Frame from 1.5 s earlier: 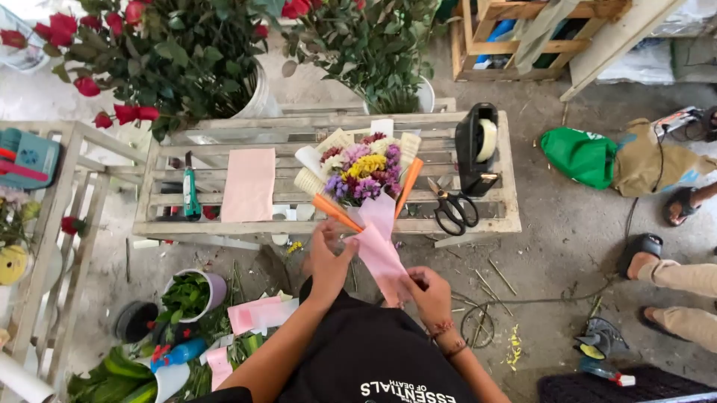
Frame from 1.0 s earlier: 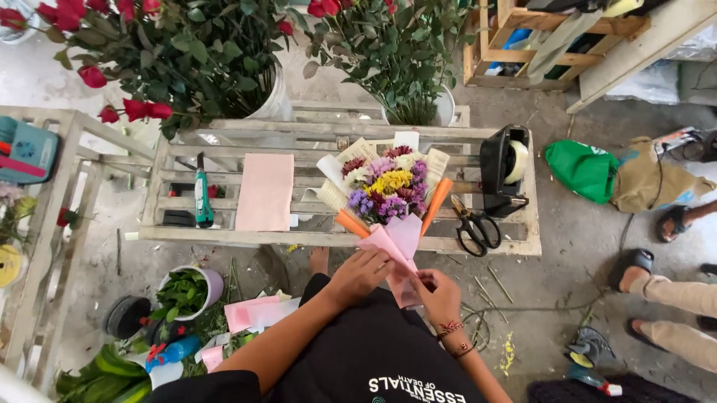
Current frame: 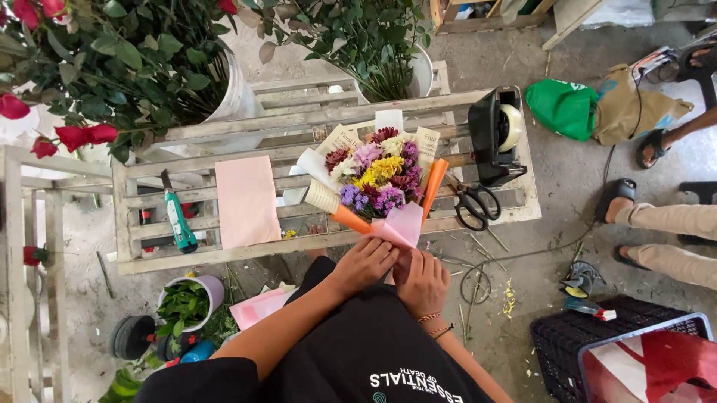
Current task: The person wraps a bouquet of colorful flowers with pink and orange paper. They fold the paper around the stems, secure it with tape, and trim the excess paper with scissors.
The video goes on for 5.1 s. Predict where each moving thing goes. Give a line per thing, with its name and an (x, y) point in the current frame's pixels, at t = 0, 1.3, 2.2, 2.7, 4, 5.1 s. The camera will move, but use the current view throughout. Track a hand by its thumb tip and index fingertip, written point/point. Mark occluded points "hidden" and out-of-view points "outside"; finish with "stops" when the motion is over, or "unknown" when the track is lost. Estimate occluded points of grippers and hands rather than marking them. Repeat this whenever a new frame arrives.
pink wrapping paper sheet: (392, 237) (393, 241) (396, 243) (396, 240) (422, 258) (420, 254)
left hand: (394, 257)/(398, 248) (377, 233)/(369, 232) (371, 234)/(361, 236) (369, 229)/(360, 234) (412, 256)/(419, 247) (408, 255)/(418, 245)
right hand: (393, 263)/(413, 251) (396, 255)/(414, 243) (397, 263)/(417, 248) (400, 258)/(418, 246) (427, 281)/(441, 281) (438, 271)/(441, 274)

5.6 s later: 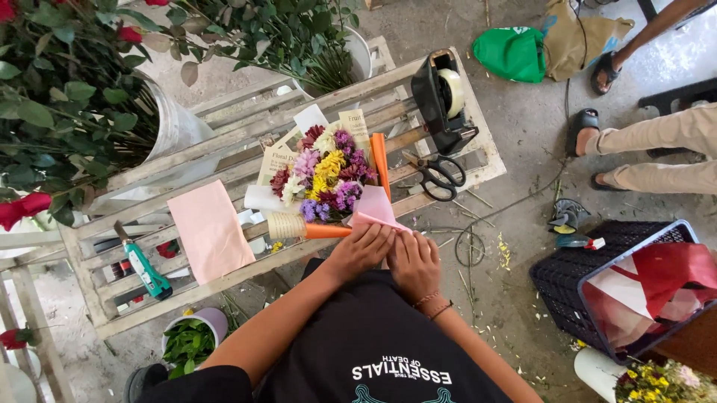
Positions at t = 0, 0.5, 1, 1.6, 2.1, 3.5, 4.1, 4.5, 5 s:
left hand: (387, 242)/(394, 232) (389, 241)/(392, 230) (350, 257)/(348, 245) (359, 236)/(351, 229) (350, 228)/(345, 239) (369, 243)/(372, 246) (347, 236)/(349, 232) (358, 245)/(364, 252) (380, 256)/(381, 255)

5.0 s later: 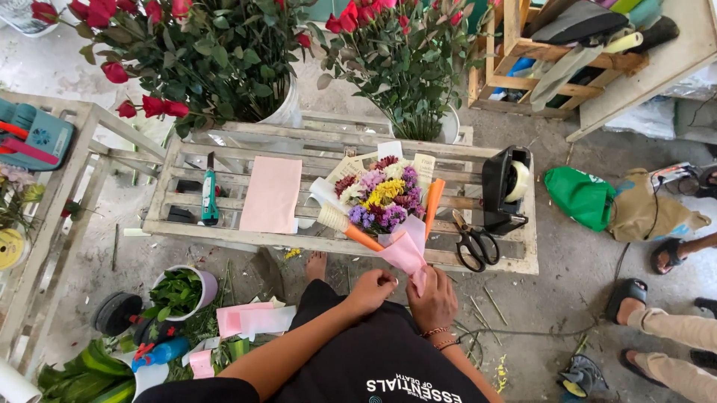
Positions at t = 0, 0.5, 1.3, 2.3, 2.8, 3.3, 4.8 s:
pink wrapping paper sheet: (404, 256) (403, 258) (404, 258) (422, 304) (414, 330) (417, 298) (414, 302)
left hand: (395, 283)/(394, 284) (364, 239)/(358, 254) (391, 274)/(383, 275) (402, 300)/(399, 303) (384, 275)/(407, 294) (411, 275)/(420, 253) (399, 306)/(392, 304)
right hand: (411, 278)/(424, 268) (408, 280)/(424, 269) (409, 282)/(424, 270) (444, 310)/(443, 294) (458, 335)/(435, 317) (433, 315)/(438, 308) (437, 313)/(435, 310)

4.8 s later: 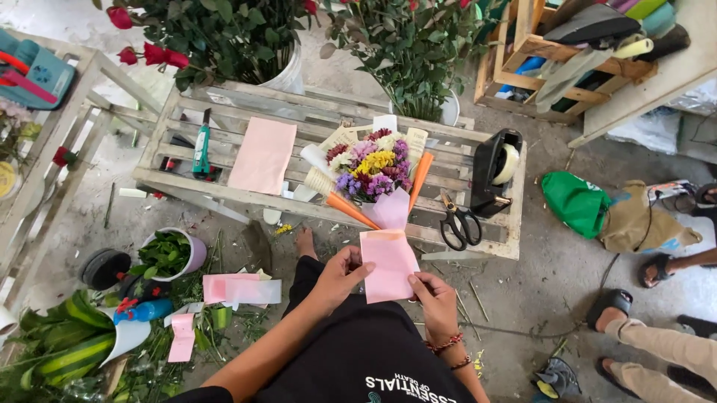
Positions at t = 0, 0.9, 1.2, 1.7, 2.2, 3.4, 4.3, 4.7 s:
pink wrapping paper sheet: (389, 265) (385, 275) (390, 263) (377, 291) (369, 286) (261, 361) outside outside
left hand: (372, 265)/(367, 263) (358, 276)/(382, 220) (397, 262)/(398, 225) (369, 279)/(379, 256) (357, 286)/(363, 273) (253, 353)/(242, 309) (204, 385)/(220, 353) outside/(217, 364)
right hand: (411, 278)/(409, 277) (417, 283)/(411, 280) (390, 295)/(426, 262) (389, 302)/(395, 289) (398, 291)/(396, 279) (273, 376)/(301, 323) outside outside

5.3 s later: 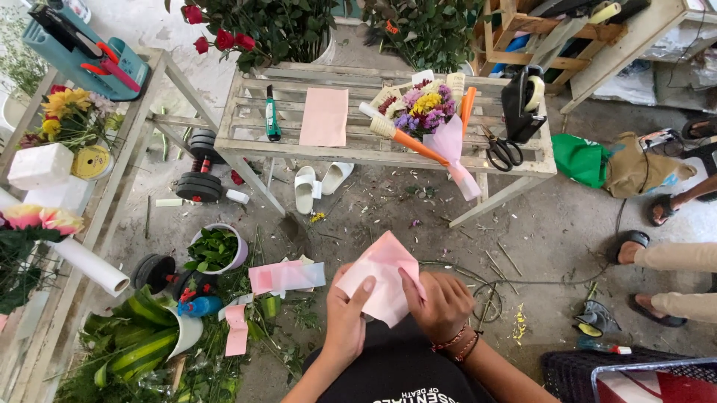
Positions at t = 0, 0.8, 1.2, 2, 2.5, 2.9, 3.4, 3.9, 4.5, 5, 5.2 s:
pink wrapping paper sheet: (383, 278) (372, 280) (382, 273) (467, 198) (495, 180) (494, 161) (485, 160) (493, 163) (497, 165) (495, 171) (499, 162)
left hand: (371, 281)/(361, 270) (368, 275)/(353, 261) (378, 266)/(367, 253) (474, 196)/(465, 173) (509, 178)/(508, 164) (520, 154)/(515, 143) (505, 152)/(498, 141) (523, 163)/(502, 145) (526, 154)/(507, 137) (532, 164)/(513, 149) (521, 161)/(511, 146)
right hand: (399, 270)/(418, 283) (392, 328)/(393, 282) (404, 290)/(398, 272) (483, 223)/(488, 192) (506, 194)/(499, 190) (495, 190)/(499, 168) (494, 181)/(501, 158) (504, 180)/(509, 163) (505, 191)/(498, 181) (498, 201)/(503, 184) (525, 189)/(528, 162)

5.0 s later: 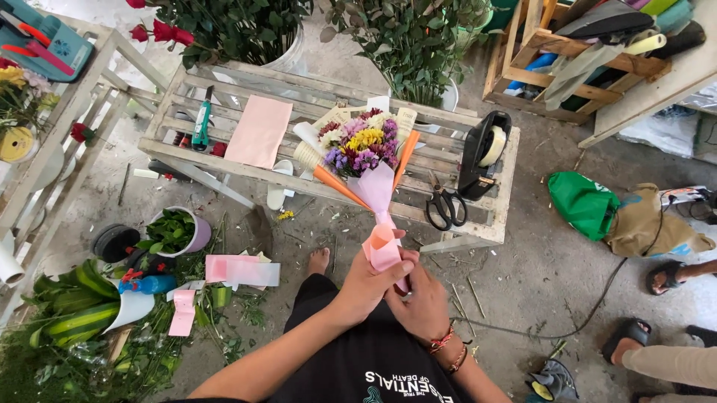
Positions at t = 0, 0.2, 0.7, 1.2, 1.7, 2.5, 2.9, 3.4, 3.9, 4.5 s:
pink wrapping paper sheet: (384, 253) (376, 251) (393, 292) (393, 272) (395, 281) (389, 277) (384, 278) (386, 266) (382, 274) (377, 264)
left hand: (408, 265)/(403, 235) (398, 257)/(397, 234) (408, 323)/(409, 299) (390, 292)/(394, 237) (403, 298)/(398, 266) (380, 296)/(390, 250) (380, 295)/(404, 261) (383, 279)/(388, 251) (386, 286)/(381, 276) (379, 267)/(377, 258)
right hand: (389, 283)/(401, 264) (399, 289)/(413, 257) (427, 292)/(416, 289) (411, 279)/(405, 285) (409, 283)/(410, 280) (392, 286)/(395, 287) (395, 285)/(394, 278) (391, 272)/(386, 271) (385, 289)/(387, 278) (389, 275)/(388, 275)

